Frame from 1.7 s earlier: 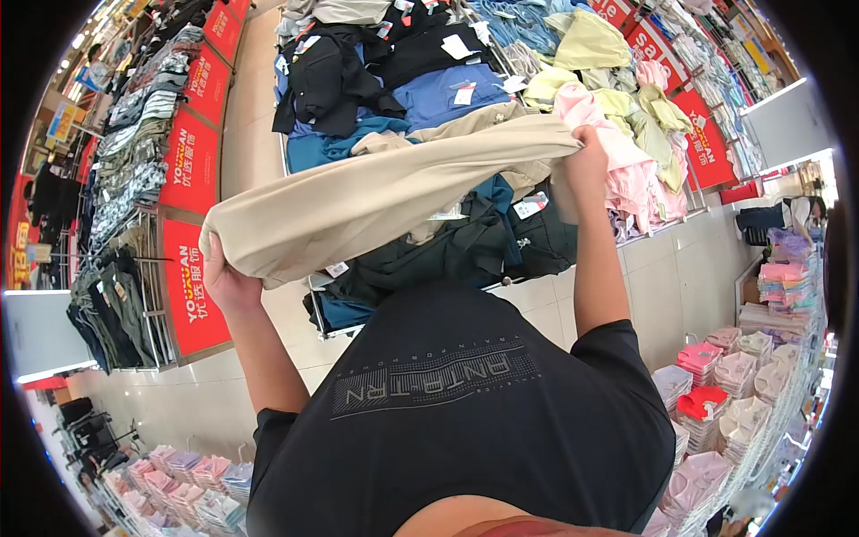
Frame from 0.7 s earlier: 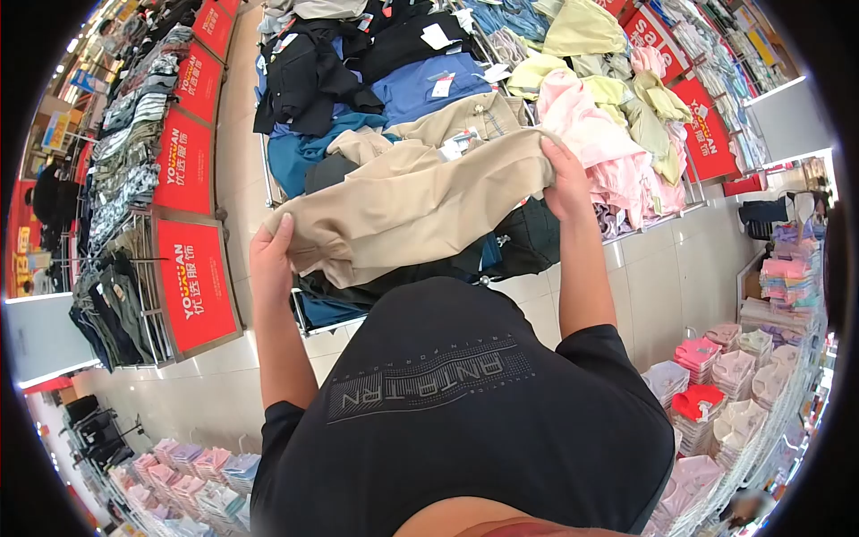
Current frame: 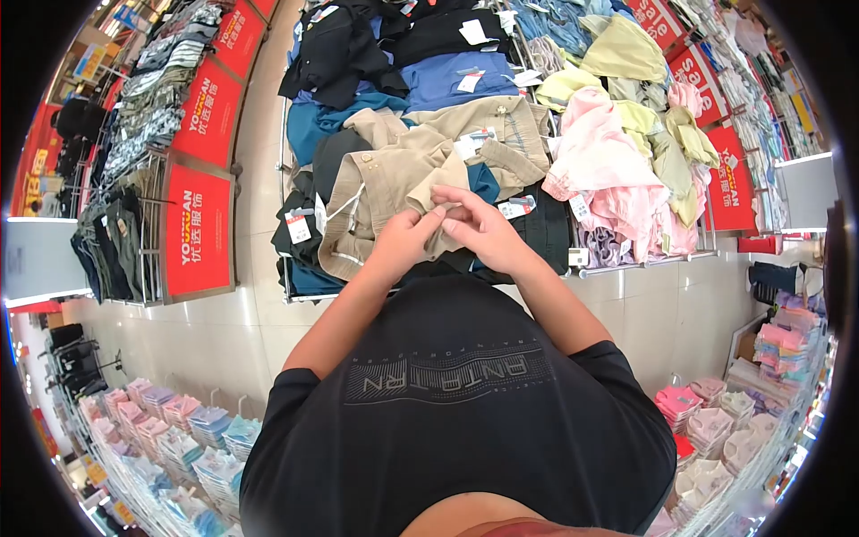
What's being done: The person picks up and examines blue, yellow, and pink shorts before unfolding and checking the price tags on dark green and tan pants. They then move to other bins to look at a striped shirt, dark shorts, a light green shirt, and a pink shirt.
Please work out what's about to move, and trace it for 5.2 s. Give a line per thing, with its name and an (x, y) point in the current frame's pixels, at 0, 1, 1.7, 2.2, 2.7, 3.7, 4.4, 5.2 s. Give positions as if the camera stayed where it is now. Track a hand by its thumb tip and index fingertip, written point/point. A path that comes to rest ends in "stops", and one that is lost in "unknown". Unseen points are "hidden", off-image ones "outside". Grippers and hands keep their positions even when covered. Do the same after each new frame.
tan drawstring pants: (392, 201) (399, 197) (407, 196) (412, 195) (424, 202) (418, 199) stops
left hand: (438, 211)/(436, 233) (440, 218)/(449, 218) (384, 192)/(383, 162) (393, 190)/(390, 164) (382, 226)/(387, 220) (324, 261)/(333, 255) (356, 266)/(361, 271) (547, 291)/(546, 273)
right hand: (447, 225)/(438, 191) (469, 195)/(461, 203) (472, 210)/(468, 195) (494, 207)/(484, 180) (529, 173)/(526, 161) (387, 219)/(392, 216) (392, 241)/(398, 241) (585, 315)/(581, 304)

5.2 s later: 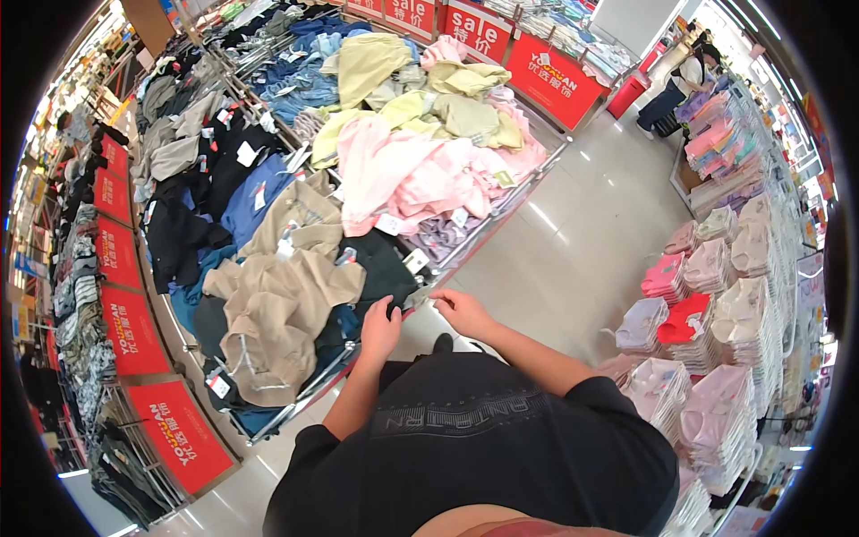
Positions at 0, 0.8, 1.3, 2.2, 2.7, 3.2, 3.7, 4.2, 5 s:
pale yellow shorts: (470, 81) (470, 81) (470, 81) (470, 81) (470, 81) (470, 81) (461, 84) (453, 44) (420, 26)
left hand: (397, 309)/(389, 296) (499, 191)/(491, 184) (516, 174)/(508, 172) (545, 138)/(539, 144) (537, 131)/(532, 135) (499, 101)/(499, 109) (459, 86)/(454, 95) (411, 48)/(403, 54) (350, 39)/(343, 44)
right hand: (438, 304)/(433, 297) (577, 250)/(571, 249) (613, 283)/(612, 290) (617, 154)/(614, 159) (594, 114)/(593, 119) (554, 86)/(555, 91) (511, 49)/(513, 53) (490, 41)/(492, 45) (431, 19)/(434, 23)

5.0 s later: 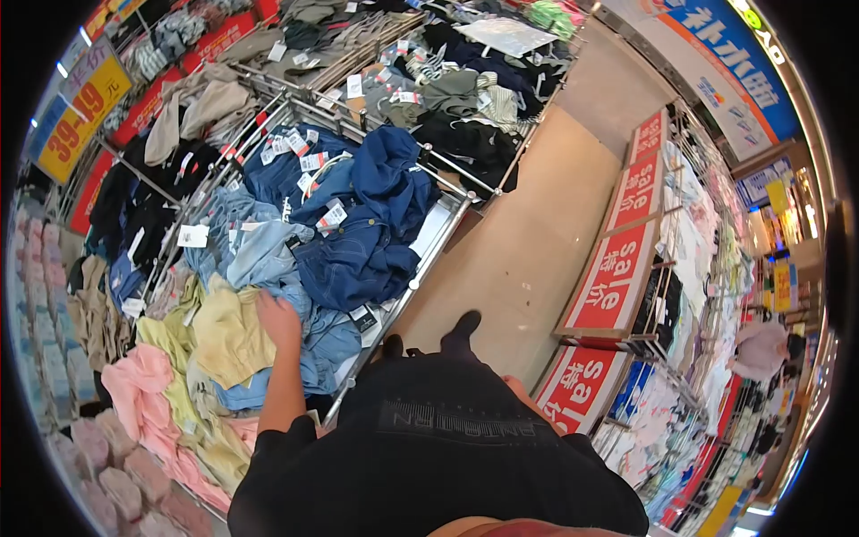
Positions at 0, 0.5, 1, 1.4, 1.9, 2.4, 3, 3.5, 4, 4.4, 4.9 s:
cream striped shirt: (498, 105) (498, 105) (498, 105) (498, 105) (483, 104) (493, 61) (519, 43) (504, 41) stops
left hand: (281, 297)/(263, 291) (402, 210)/(378, 201) (503, 128)/(496, 119) (504, 110)/(480, 99) (486, 105)/(476, 102) (509, 38)/(503, 30) (567, 24)/(561, 17) (560, 43)/(550, 35) (575, 13)/(568, 15) outside (583, 15)/(580, 14)
right hand: (499, 380)/(497, 384) (561, 278)/(558, 286) (584, 270)/(581, 277) (605, 202)/(602, 210) (597, 173)/(597, 181) (600, 140)/(598, 145) (627, 171)/(627, 176) (626, 129)/(625, 135) (613, 84)/(611, 88) (604, 67)/(601, 70) (621, 71)/(620, 75)

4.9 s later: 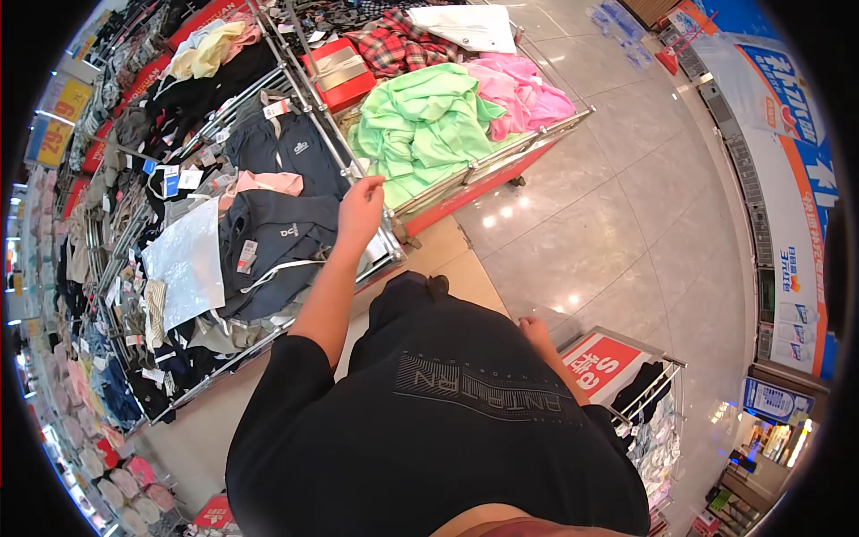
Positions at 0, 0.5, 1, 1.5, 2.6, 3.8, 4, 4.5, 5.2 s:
light green shirt: (423, 124) (423, 124) (445, 86) (407, 44) (393, 126) stops
pink shirt: (507, 94) (507, 94) (507, 94) (507, 94) (487, 107) (466, 84) (465, 96) (458, 102) (458, 102)
left hand: (378, 188)/(380, 180) (420, 166)/(419, 169) (466, 76)/(466, 79) outside (509, 123)/(503, 129) (452, 28)/(448, 43) (469, 47)/(466, 57) (538, 96)/(533, 104) (537, 89)/(524, 101)
right hand: (521, 319)/(519, 321) (536, 313)/(535, 318) (576, 227)/(574, 232) (563, 197)/(561, 203) (622, 187)/(620, 192) (603, 124)/(598, 124) (603, 86)/(598, 84) (543, 110)/(540, 107) (570, 76)/(571, 84)

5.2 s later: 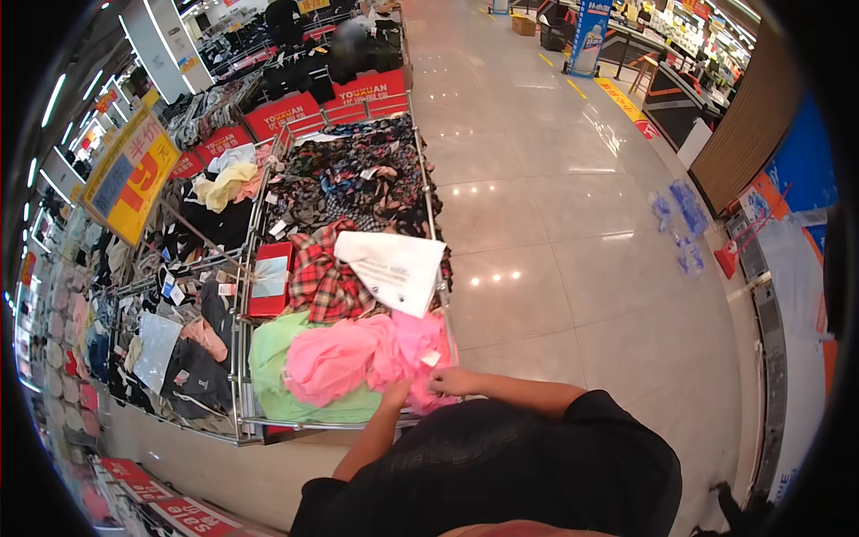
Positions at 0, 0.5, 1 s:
left hand: (410, 376)/(403, 378) (437, 396)/(429, 401) (409, 355)/(409, 358)
right hand: (429, 386)/(434, 391) (520, 358)/(518, 366) (560, 336)/(554, 341)

